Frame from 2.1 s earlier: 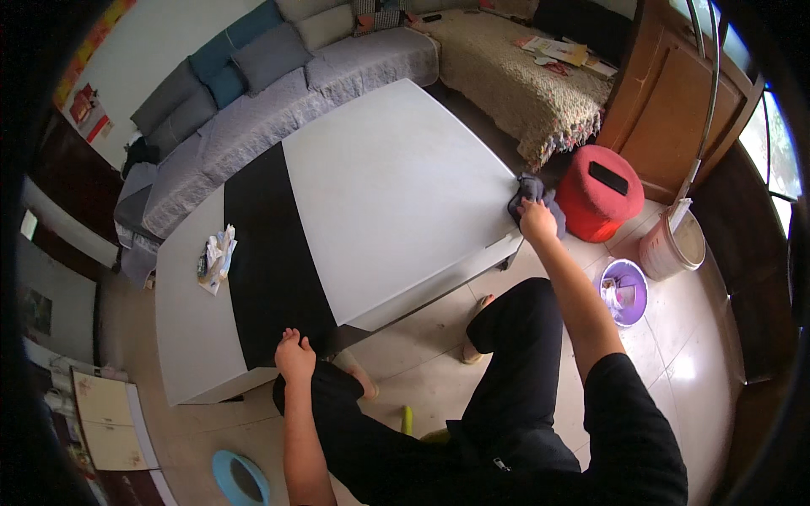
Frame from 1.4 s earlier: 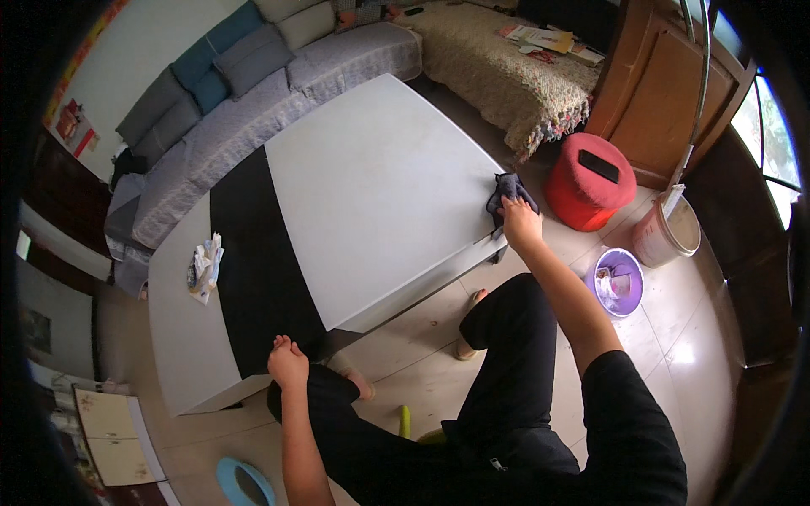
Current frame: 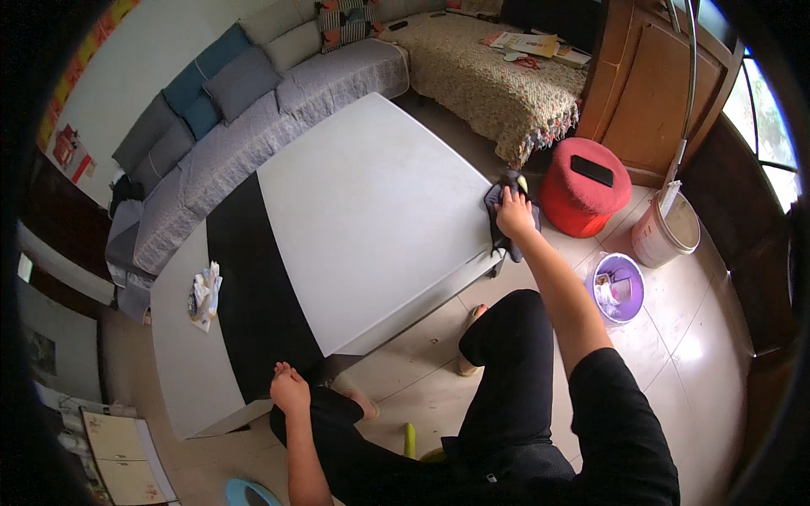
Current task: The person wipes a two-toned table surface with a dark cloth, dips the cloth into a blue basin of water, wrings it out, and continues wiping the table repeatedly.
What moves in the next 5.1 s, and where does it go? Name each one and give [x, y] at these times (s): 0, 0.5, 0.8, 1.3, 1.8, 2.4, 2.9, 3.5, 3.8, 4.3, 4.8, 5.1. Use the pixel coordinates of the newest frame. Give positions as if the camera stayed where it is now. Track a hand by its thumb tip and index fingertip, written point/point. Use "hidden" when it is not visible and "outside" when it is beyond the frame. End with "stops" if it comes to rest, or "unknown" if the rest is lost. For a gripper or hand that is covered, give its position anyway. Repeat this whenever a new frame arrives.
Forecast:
dark gray cleaning cloth: [509, 206] [502, 207] [420, 277] [432, 263] [454, 242] [458, 231] [367, 302] [360, 307] [342, 307] [328, 315] [352, 289] [343, 298]
left hand: [288, 373]/[282, 366] [285, 373]/[281, 366] [282, 375]/[278, 370] [297, 370]/[296, 362] [272, 410]/[272, 401] [296, 400]/[297, 391] [364, 330]/[343, 308] [347, 318]/[323, 304] [348, 330]/[325, 313] [332, 311]/[323, 303] [344, 284]/[340, 274] [336, 289]/[334, 277]
right hand: [492, 210]/[503, 192] [478, 214]/[487, 194] [415, 301]/[399, 282] [419, 281]/[419, 259] [428, 262]/[440, 238] [442, 246]/[438, 225] [389, 310]/[370, 295] [380, 328]/[366, 310] [370, 335]/[352, 321] [361, 337]/[336, 328] [383, 298]/[376, 280] [373, 312]/[368, 297]

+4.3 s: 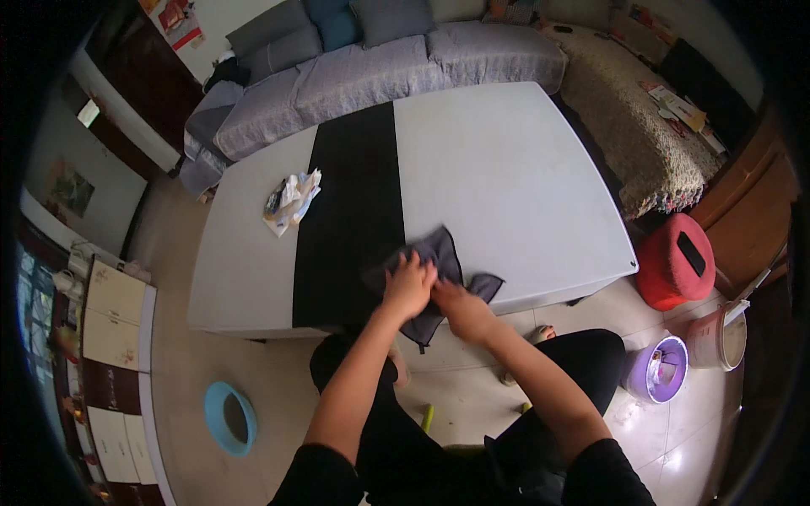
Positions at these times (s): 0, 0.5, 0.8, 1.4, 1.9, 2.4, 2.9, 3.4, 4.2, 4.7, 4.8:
dark gray cleaning cloth: [430, 275] [465, 260] [453, 266] [448, 260] [361, 285] [301, 301] [353, 273] [402, 224] [399, 267] [416, 261] [420, 241]
left hand: [437, 273]/[427, 260] [460, 252]/[457, 240] [450, 254]/[450, 240] [465, 248]/[460, 223] [402, 286]/[386, 268] [324, 292]/[310, 280] [367, 278]/[357, 260] [409, 229]/[406, 206] [420, 277]/[424, 253] [427, 271]/[446, 254] [431, 246]/[450, 229]
right hand: [454, 311]/[433, 291] [493, 284]/[492, 263] [478, 293]/[478, 276] [477, 288]/[480, 272] [471, 295]/[462, 277] [509, 259]/[506, 245] [506, 254]/[504, 244] [513, 245]/[510, 235] [537, 269]/[540, 257] [541, 270]/[544, 256] [544, 270]/[546, 256]

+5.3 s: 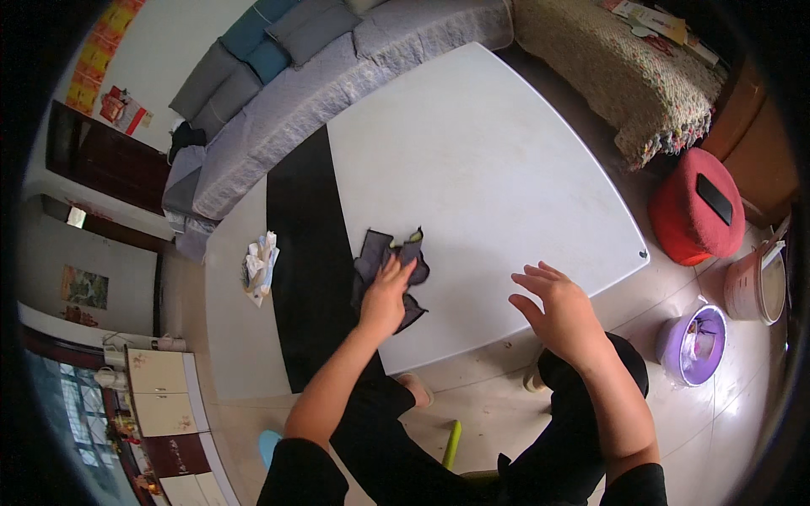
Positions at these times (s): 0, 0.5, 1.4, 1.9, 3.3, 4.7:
dark gray cleaning cloth: [389, 277] [394, 264] [384, 226] [381, 218] [416, 300] [415, 341]
left hand: [398, 281]/[410, 258] [405, 268]/[415, 245] [398, 237]/[401, 214] [387, 230]/[393, 206] [420, 319]/[435, 299] [435, 359]/[443, 349]
right hand: [516, 300]/[518, 279] [509, 292]/[513, 274] [475, 289]/[479, 273] [483, 284]/[487, 272] [540, 262]/[545, 251] [643, 245]/[635, 235]

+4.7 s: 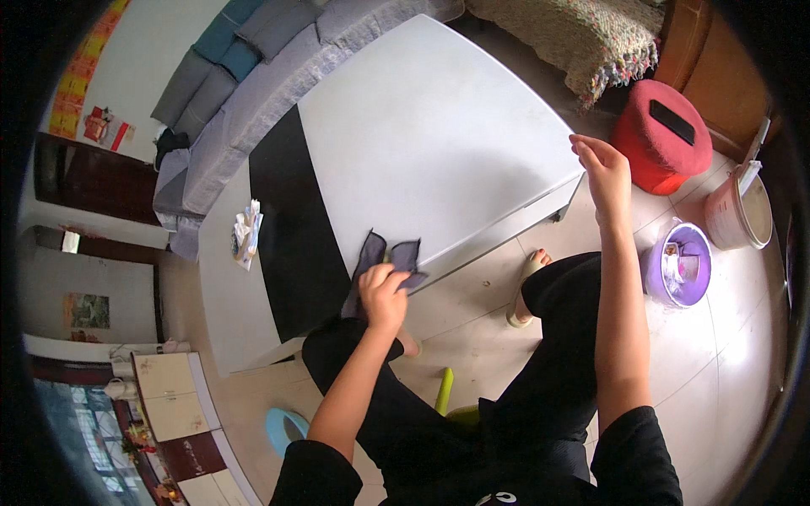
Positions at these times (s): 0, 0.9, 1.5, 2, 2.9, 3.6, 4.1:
dark gray cleaning cloth: [382, 268] [407, 269] [408, 267] [409, 262] [448, 235] [406, 263] [421, 256]
left hand: [404, 285]/[409, 273] [404, 280]/[411, 269] [410, 265]/[407, 253] [413, 261]/[401, 255] [460, 232]/[450, 225] [406, 254]/[400, 249] [420, 249]/[414, 246]

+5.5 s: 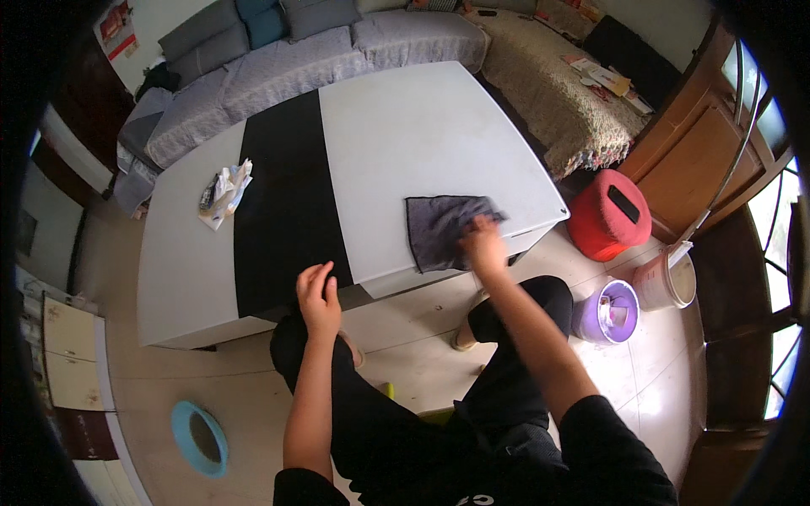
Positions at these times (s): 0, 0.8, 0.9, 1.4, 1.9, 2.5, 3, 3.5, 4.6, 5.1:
dark gray cleaning cloth: [448, 230] [399, 258] [412, 249] [390, 261] [418, 252] [492, 228] [504, 213] [429, 238] [396, 249] [456, 233]
left hand: [335, 279]/[332, 264] [289, 263]/[290, 256] stops
right hand: [459, 244]/[462, 234] [428, 255]/[428, 253] [457, 244]/[459, 242] [417, 260]/[419, 255] [434, 258]/[431, 247] [484, 249]/[482, 233] [514, 221]/[518, 208] [446, 255]/[457, 228] [406, 266]/[414, 238] [451, 248]/[464, 225]

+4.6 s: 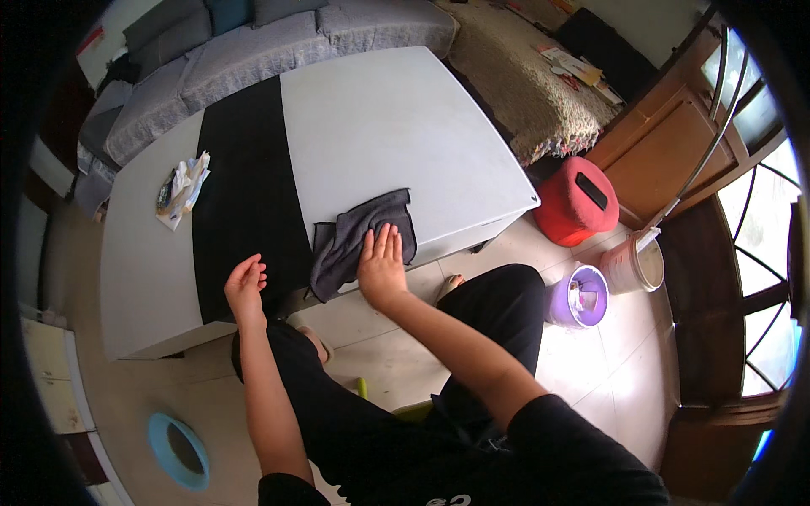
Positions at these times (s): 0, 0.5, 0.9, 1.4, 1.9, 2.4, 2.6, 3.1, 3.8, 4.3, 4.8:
dark gray cleaning cloth: [361, 242] [422, 223] [458, 206] [353, 242] [441, 214] [469, 205] [483, 199] [506, 203] [493, 207] [507, 203] [499, 202]
right hand: [372, 259]/[379, 229] [417, 238]/[430, 214] [462, 213]/[481, 195] [374, 252]/[381, 227] [451, 225]/[454, 215] [461, 194]/[483, 178] [469, 199]/[499, 194] [486, 200]/[515, 193] [466, 202]/[501, 196] [486, 198]/[519, 193] [480, 182]/[509, 172]

